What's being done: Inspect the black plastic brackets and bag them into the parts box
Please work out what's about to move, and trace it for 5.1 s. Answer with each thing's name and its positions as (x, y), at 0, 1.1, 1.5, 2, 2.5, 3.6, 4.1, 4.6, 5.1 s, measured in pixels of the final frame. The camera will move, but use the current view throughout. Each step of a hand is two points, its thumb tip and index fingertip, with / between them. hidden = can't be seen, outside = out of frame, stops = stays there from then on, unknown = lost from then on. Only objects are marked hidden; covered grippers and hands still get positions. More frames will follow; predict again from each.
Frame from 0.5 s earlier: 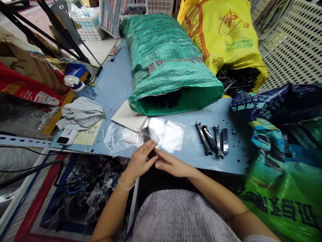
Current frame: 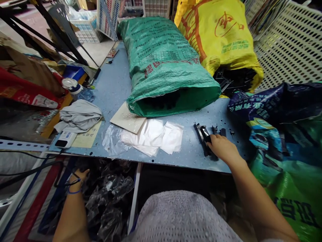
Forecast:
black plastic brackets: (205, 140) (160, 125) (156, 135) hidden hidden hidden hidden hidden hidden
black plastic brackets: (219, 134) (219, 134) (219, 134) (219, 134) hidden (153, 137) (154, 135) (136, 176) hidden
clear plastic bag: hidden (148, 131) (154, 133) hidden hidden hidden hidden hidden hidden
clear plastic bag: hidden hidden hidden hidden hidden (145, 133) (153, 133) (138, 160) hidden
right hand: (209, 142)/(212, 141) (162, 135)/(161, 133) (161, 144)/(158, 134) (209, 137)/(197, 130) unknown

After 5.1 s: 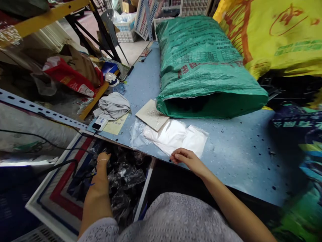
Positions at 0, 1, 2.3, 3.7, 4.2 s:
black plastic brackets: hidden (191, 141) (226, 154) (271, 158) (271, 158)
black plastic brackets: hidden hidden hidden (215, 134) (222, 144)
left hand: (114, 154)/(112, 155) (182, 129)/(194, 128) (215, 145)/(212, 141) (215, 142)/(204, 125) (203, 119)/(227, 129)
right hand: (175, 156)/(173, 156) (192, 158)/(187, 165) (209, 110)/(211, 114) (223, 125)/(220, 129) (219, 142)/(221, 153)

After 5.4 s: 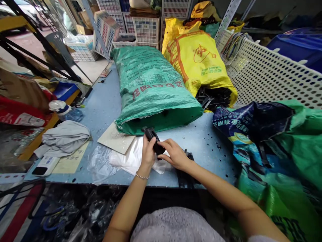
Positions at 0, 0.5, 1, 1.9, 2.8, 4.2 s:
black plastic brackets: (153, 141) (160, 160) (161, 157) (180, 162) (174, 174) (163, 137)
left hand: (153, 138)/(149, 132) (163, 148)/(164, 149) (163, 148)/(163, 144) (178, 166)/(177, 163) (168, 162)/(173, 164) (166, 154)/(171, 142)
right hand: (161, 149)/(159, 140) (164, 142)/(163, 138) (165, 171)/(168, 175) (182, 137)/(178, 142) (188, 171)/(185, 171) (179, 143)/(173, 149)

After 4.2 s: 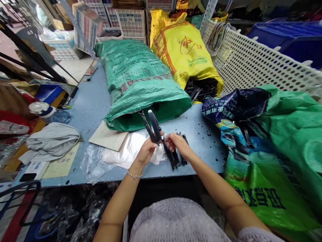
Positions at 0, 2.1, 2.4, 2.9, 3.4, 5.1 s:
black plastic brackets: (152, 127) (165, 151) stops
black plastic brackets: hidden (151, 142) (142, 144) (155, 150) (153, 154) (153, 154)
right hand: (170, 133)/(165, 140) (153, 129)/(154, 127) (148, 144)/(152, 144) (157, 123)/(158, 127) (138, 107)/(135, 108) unknown

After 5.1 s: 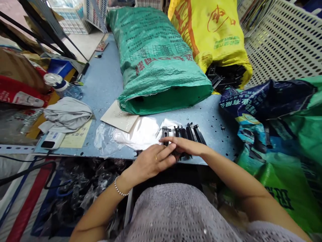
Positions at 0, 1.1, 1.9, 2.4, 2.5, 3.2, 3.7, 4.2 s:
black plastic brackets: (179, 134) (179, 134) (179, 134) (179, 134) (179, 134) (179, 134) (179, 134) (179, 146)
black plastic brackets: (166, 136) (166, 136) (166, 136) (159, 145) (158, 144) (145, 132) (141, 137) hidden
black plastic brackets: (178, 155) (145, 153) (110, 185) hidden hidden hidden hidden hidden
clear plastic bag: hidden (134, 143) (114, 178) hidden hidden hidden hidden hidden
left hand: (165, 162)/(175, 153) (130, 141)/(135, 139) (104, 194)/(109, 183) (93, 168)/(89, 175) (105, 164)/(105, 171) (137, 139)/(138, 138) (142, 157)/(147, 144) unknown

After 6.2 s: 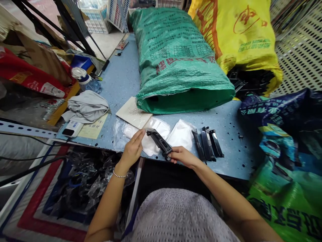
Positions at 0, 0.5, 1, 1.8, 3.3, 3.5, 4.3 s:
black plastic brackets: (201, 145) (201, 145) (204, 150) (172, 123) (159, 141) (160, 132) hidden
black plastic brackets: (160, 143) (149, 139) hidden hidden hidden hidden hidden
clear plastic bag: hidden hidden hidden (154, 135) (150, 133) (158, 129) hidden
left hand: (142, 143)/(147, 130) (158, 165)/(167, 152) (98, 161)/(95, 162) (153, 134)/(153, 134) (149, 147)/(156, 134) (159, 153)/(166, 140) (106, 160)/(102, 164)
right hand: (167, 157)/(166, 158) (157, 159)/(155, 160) (201, 136)/(192, 139) (174, 128)/(164, 130) (162, 144)/(164, 130) (161, 144)/(158, 135) (213, 150)/(219, 147)

